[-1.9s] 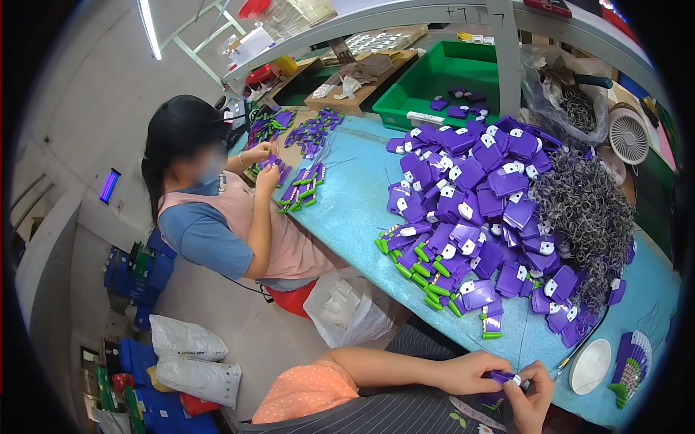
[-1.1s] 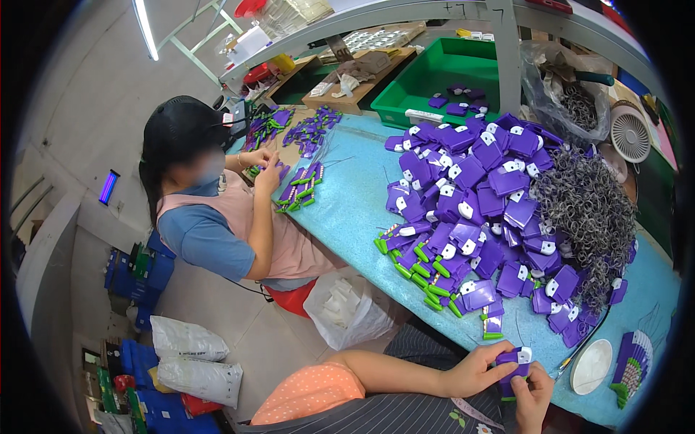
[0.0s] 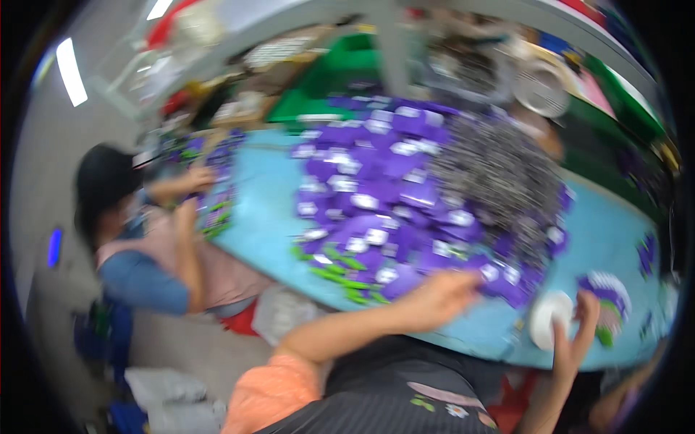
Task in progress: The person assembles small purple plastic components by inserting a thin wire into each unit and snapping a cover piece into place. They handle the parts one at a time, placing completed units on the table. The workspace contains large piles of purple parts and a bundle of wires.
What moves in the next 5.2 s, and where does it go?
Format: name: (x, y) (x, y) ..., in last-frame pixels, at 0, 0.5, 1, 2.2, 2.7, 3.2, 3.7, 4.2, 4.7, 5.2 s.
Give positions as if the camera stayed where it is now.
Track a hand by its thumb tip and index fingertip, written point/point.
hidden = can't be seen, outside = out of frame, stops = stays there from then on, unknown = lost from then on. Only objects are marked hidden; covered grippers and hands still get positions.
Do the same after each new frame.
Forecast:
purple toy body with striped green-footed leg: (421, 301) (421, 301) (421, 301) (438, 329) (424, 339) (432, 348) (434, 347) (436, 344) (432, 350) (439, 359)
purple cover with white corner: (479, 294) (466, 330) (476, 318) (484, 312) stops
purple cover with white corner: (400, 281) (400, 281) (384, 301) (444, 258) stops
left hand: (473, 300)/(481, 287) (449, 353)/(462, 320) (377, 302)/(387, 295) (428, 313)/(445, 304) (425, 329)/(434, 321) (432, 350)/(443, 334) (441, 348)/(450, 335) (440, 348)/(445, 327) (432, 349)/(446, 334) (436, 358)/(448, 347)
right hand: (554, 324)/(581, 296) (459, 351)/(476, 309) (455, 333)/(474, 288) (460, 366)/(454, 352) (476, 319)/(475, 301) (456, 337)/(463, 336) (464, 335)/(468, 338) (465, 331)/(469, 326) (457, 335)/(464, 335) (461, 344)/(469, 346)

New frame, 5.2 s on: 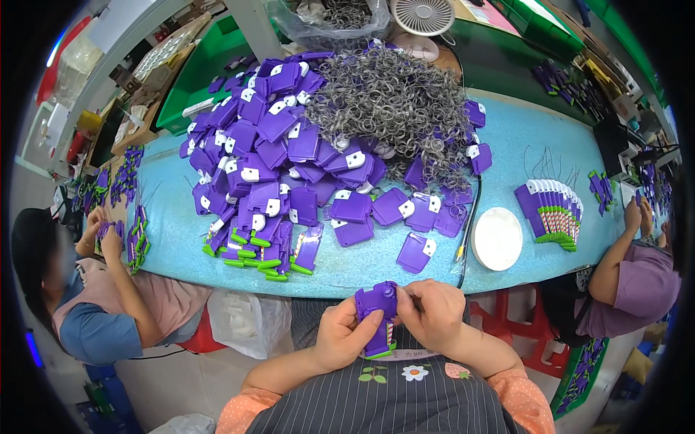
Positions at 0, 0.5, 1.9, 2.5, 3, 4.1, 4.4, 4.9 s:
purple toy body with striped green-footed leg: (377, 317) (378, 314) (380, 316) (377, 311) (387, 311) (383, 295) (372, 292) (370, 295)
left hand: (377, 315)/(387, 299) (380, 314)/(389, 298) (382, 318)/(389, 300) (378, 313)/(384, 297) (385, 319)/(391, 298) (381, 296)/(387, 275) (369, 297)/(373, 275) (367, 296)/(372, 274)
right hand: (399, 293)/(408, 293) (401, 291)/(410, 292) (397, 296)/(410, 299) (400, 289)/(408, 293) (400, 297)/(407, 296) (401, 291)/(395, 275) (380, 286)/(373, 277) (465, 222)/(467, 221)

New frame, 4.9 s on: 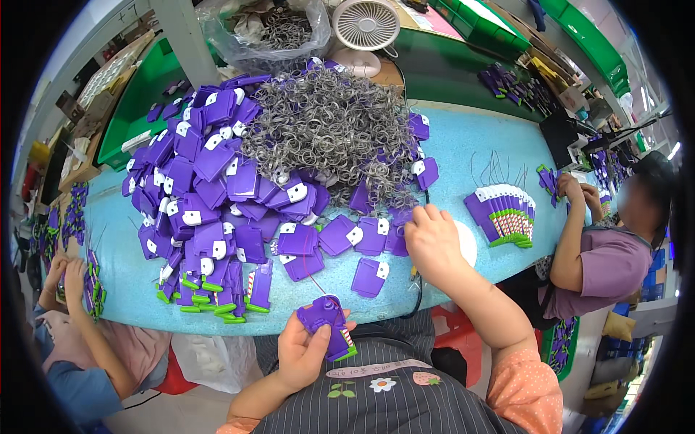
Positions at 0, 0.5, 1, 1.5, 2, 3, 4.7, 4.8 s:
purple toy body with striped green-footed leg: (328, 327) (338, 325) (333, 319) (327, 325) (338, 328) (379, 363) (359, 348) (361, 353)
purple cover with white corner: (370, 277) (370, 277) (370, 277) (370, 277) (370, 277) (370, 277) (361, 339) (362, 345)
small metal torsion spring: hidden hidden hidden (456, 231) (468, 247) (394, 342) hidden hidden
left hand: (325, 328)/(326, 306) (336, 327)/(338, 306) (331, 320)/(332, 298) (325, 325)/(324, 303) (338, 330)/(340, 306) (370, 374)/(383, 355) (358, 356)/(359, 336) (359, 358)/(362, 340)
right hand: (414, 238)/(415, 237) (401, 241)/(400, 237) (407, 239)/(413, 237) (463, 239)/(467, 237) (477, 254)/(485, 254) (402, 343)/(402, 339) (371, 345)/(378, 336) (370, 350)/(379, 341)

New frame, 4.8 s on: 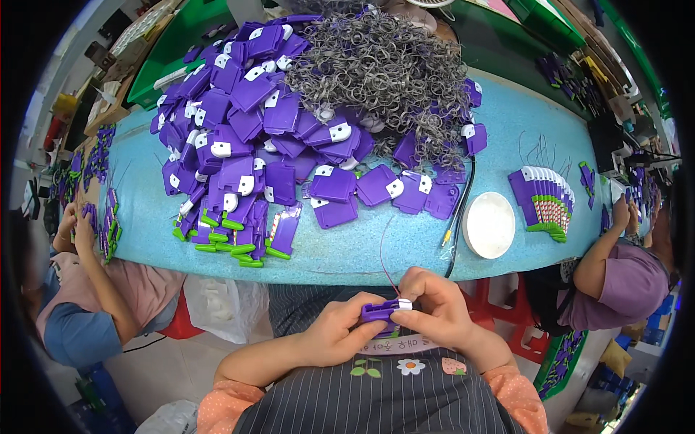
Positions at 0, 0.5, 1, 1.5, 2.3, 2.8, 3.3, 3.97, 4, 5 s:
purple toy body with striped green-footed leg: (383, 318) (361, 283) (372, 290) (405, 297) (397, 309) (411, 306) (406, 303) (520, 191) (519, 189) (518, 200)
purple cover with white corner: (387, 309) (351, 271) (368, 281) (408, 295) (399, 309) (413, 304) (408, 301) (518, 185) stops
purple cover with white corner: (335, 212) (335, 212) (335, 212) (335, 212) (335, 212) (335, 212) (335, 212) (333, 209) (330, 207) (362, 275)
left hand: (380, 324)/(386, 304) (346, 279)/(350, 267) (371, 291)/(369, 279) (396, 311)/(398, 290) (395, 307)/(398, 299) (394, 320)/(409, 292) (395, 310)/(404, 286) (325, 225)/(319, 202) (320, 223)/(316, 203) (350, 291)/(355, 261)
right hand: (393, 317)/(405, 308) (389, 315)/(393, 308) (385, 301)/(384, 298) (405, 303)/(398, 290) (406, 306)/(402, 301) (403, 303)/(395, 291) (402, 299)/(395, 286) (519, 194)/(534, 190) (517, 193)/(533, 190) (364, 294)/(375, 253)

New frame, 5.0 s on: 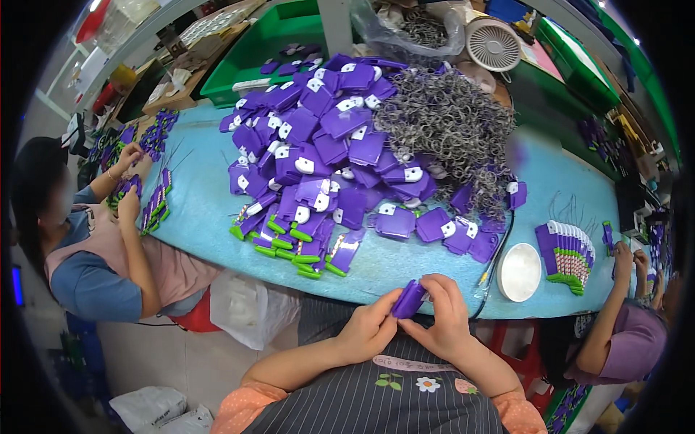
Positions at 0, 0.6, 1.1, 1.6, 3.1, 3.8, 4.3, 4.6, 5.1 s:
purple toy body with striped green-footed leg: (344, 252) (349, 258) (510, 303) (406, 298) (423, 310) (417, 304) (405, 298) (398, 295) (426, 290)
purple cover with white corner: (408, 299) (427, 275) stops
purple cover with white corner: hidden hidden (391, 268) (386, 219) stops
left hand: (394, 312)/(402, 287) (334, 257)/(328, 253) (390, 279)/(388, 263) (403, 284)/(409, 275) (417, 319)/(428, 301) (412, 309)/(416, 292) (402, 306)/(405, 284) (391, 301)/(397, 278) (416, 290)/(421, 268)
right hand: (406, 317)/(425, 280) (349, 292)/(353, 276) (526, 323)/(519, 311) (472, 290)/(462, 269) (444, 294)/(451, 292) (428, 308)/(428, 289) (410, 299)/(406, 287) (434, 219)/(439, 213) (456, 294)/(450, 290)

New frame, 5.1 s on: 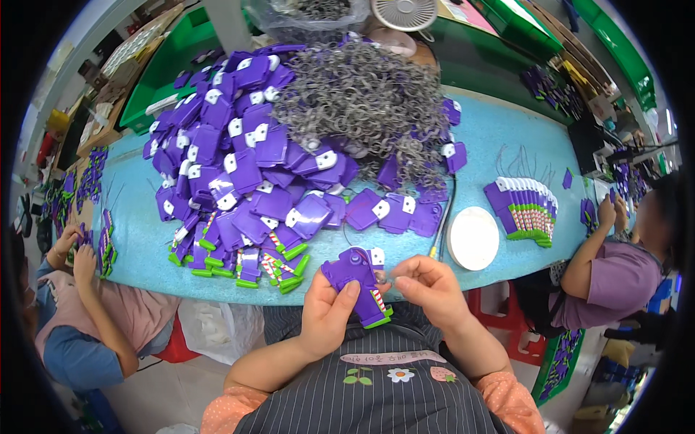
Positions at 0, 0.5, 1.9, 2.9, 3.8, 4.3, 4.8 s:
purple toy body with striped green-footed leg: (359, 286) (373, 301) (351, 325) (372, 333) (369, 304) (357, 295) (488, 253)
purple cover with white corner: (372, 261) (372, 261) (372, 261) (378, 312) (361, 294) (346, 287) (488, 242)
small metal torsion spring: (388, 278) (485, 260) (355, 301) hidden hidden hidden hidden
left hand: (354, 285)/(356, 260) (372, 301)/(376, 281) (349, 329)/(357, 300) (375, 330)/(384, 308) (359, 302)/(360, 288) (346, 292)/(348, 279) (383, 268)/(379, 237)
right hand: (401, 281)/(394, 277) (494, 268)/(496, 271) (375, 272)/(386, 246) (386, 309)/(383, 288) (390, 323)/(394, 302) (385, 316)/(385, 313) (490, 257)/(501, 241)

